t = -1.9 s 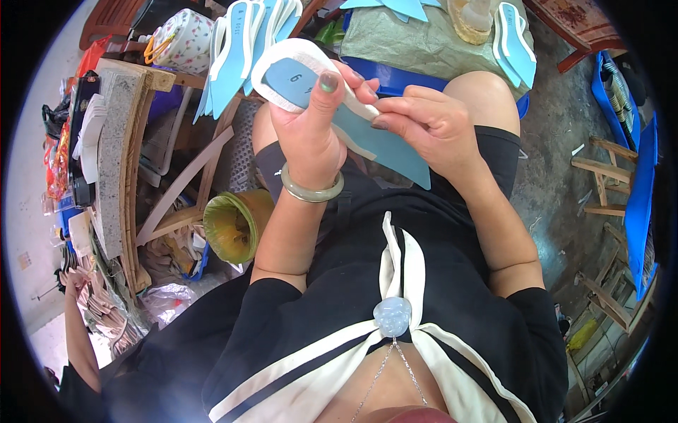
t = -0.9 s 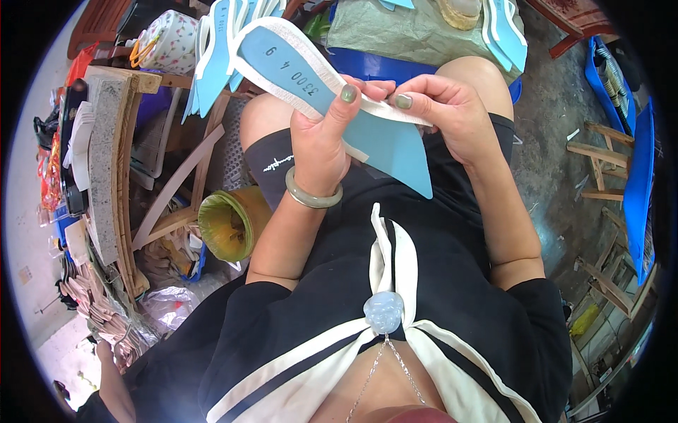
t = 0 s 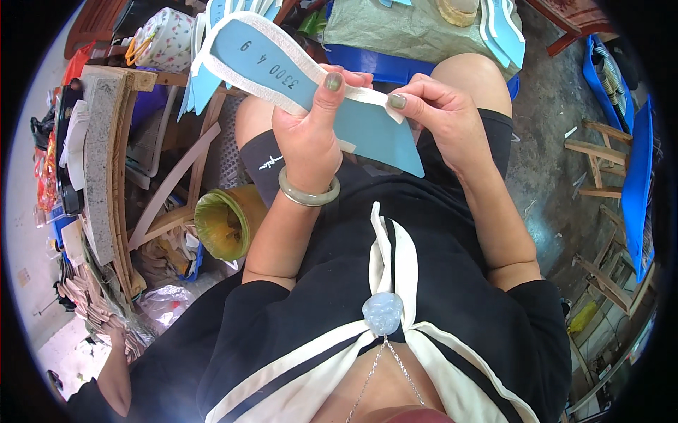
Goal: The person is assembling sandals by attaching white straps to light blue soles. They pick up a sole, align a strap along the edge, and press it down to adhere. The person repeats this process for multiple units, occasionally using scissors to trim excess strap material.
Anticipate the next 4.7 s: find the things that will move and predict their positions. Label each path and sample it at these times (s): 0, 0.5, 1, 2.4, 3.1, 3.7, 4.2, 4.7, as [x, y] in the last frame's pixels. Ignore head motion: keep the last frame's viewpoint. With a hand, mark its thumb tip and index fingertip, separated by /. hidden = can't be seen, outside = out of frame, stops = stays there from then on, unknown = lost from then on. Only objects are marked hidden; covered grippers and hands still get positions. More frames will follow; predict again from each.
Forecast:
light blue sole with white edge strap: [320, 97] [324, 75] [337, 60] [322, 57] [337, 56] [332, 65] [351, 71] [345, 68]
left hand: [335, 76]/[345, 71] [320, 40]/[334, 41] [342, 21]/[349, 26] [293, 13]/[323, 22] [307, 16]/[344, 12] [314, 26]/[329, 24] [337, 29]/[350, 27] [331, 25]/[345, 24]
right hand: [396, 97]/[389, 102] [377, 107]/[362, 101] [367, 55]/[370, 73] [359, 22]/[353, 65] [368, 32]/[365, 14] [397, 52]/[379, 44] [398, 60]/[398, 52] [399, 49]/[390, 55]

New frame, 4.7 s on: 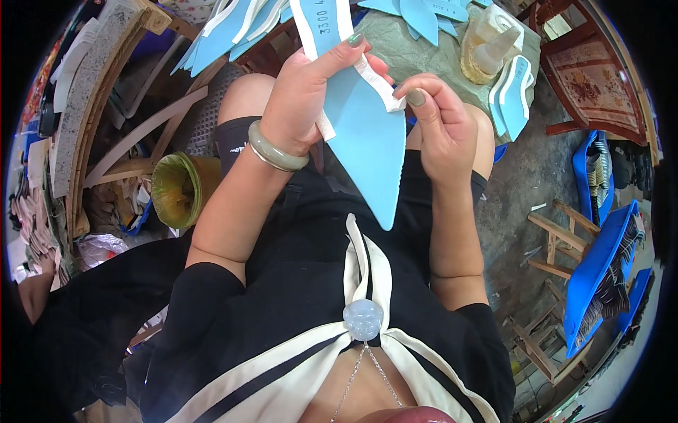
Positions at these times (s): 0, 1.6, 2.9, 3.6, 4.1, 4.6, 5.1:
light blue sole with white edge strap: [350, 90] [341, 71] [392, 79] [442, 127] [422, 154] [398, 131] [394, 152]
left hand: [355, 44]/[369, 47] [342, 29]/[353, 32] [411, 40]/[412, 44] [466, 104]/[471, 108] [455, 108]/[456, 121] [420, 114]/[423, 112] [420, 117]/[417, 136]
right hand: [409, 93]/[398, 93] [409, 102]/[409, 99] [415, 114]/[394, 128] [449, 157]/[423, 157] [462, 210]/[460, 187] [563, 383]/[562, 377] [537, 409]/[538, 401]

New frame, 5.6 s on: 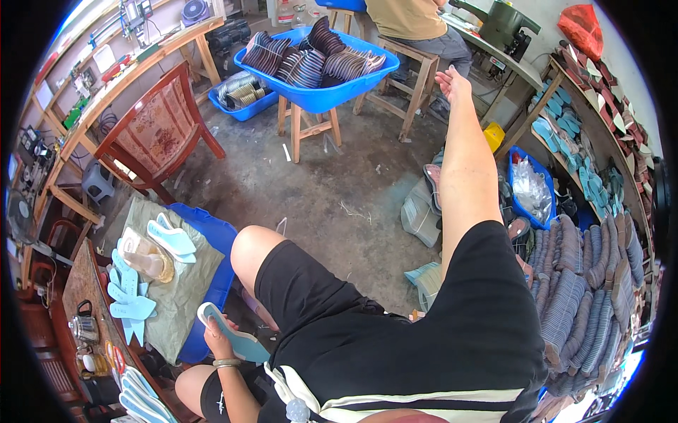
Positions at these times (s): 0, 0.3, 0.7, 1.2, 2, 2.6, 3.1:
light blue sole with white edge strap: [233, 335] [234, 337] [224, 342] [219, 339] [220, 340] [217, 353] outside
flat black sole piece: hidden hidden hidden hidden outside [306, 51] [266, 125]
left hand: [207, 316]/[223, 316] [210, 317]/[224, 318] [200, 329]/[207, 326] [197, 326]/[201, 324] [199, 328]/[203, 326] [202, 340]/[204, 336] outside
right hand: [451, 66]/[445, 72] [452, 64]/[446, 68] [444, 58]/[438, 64] [456, 56]/[448, 61] [418, 36]/[415, 51] [395, 34]/[398, 33] [266, 111]/[259, 107]

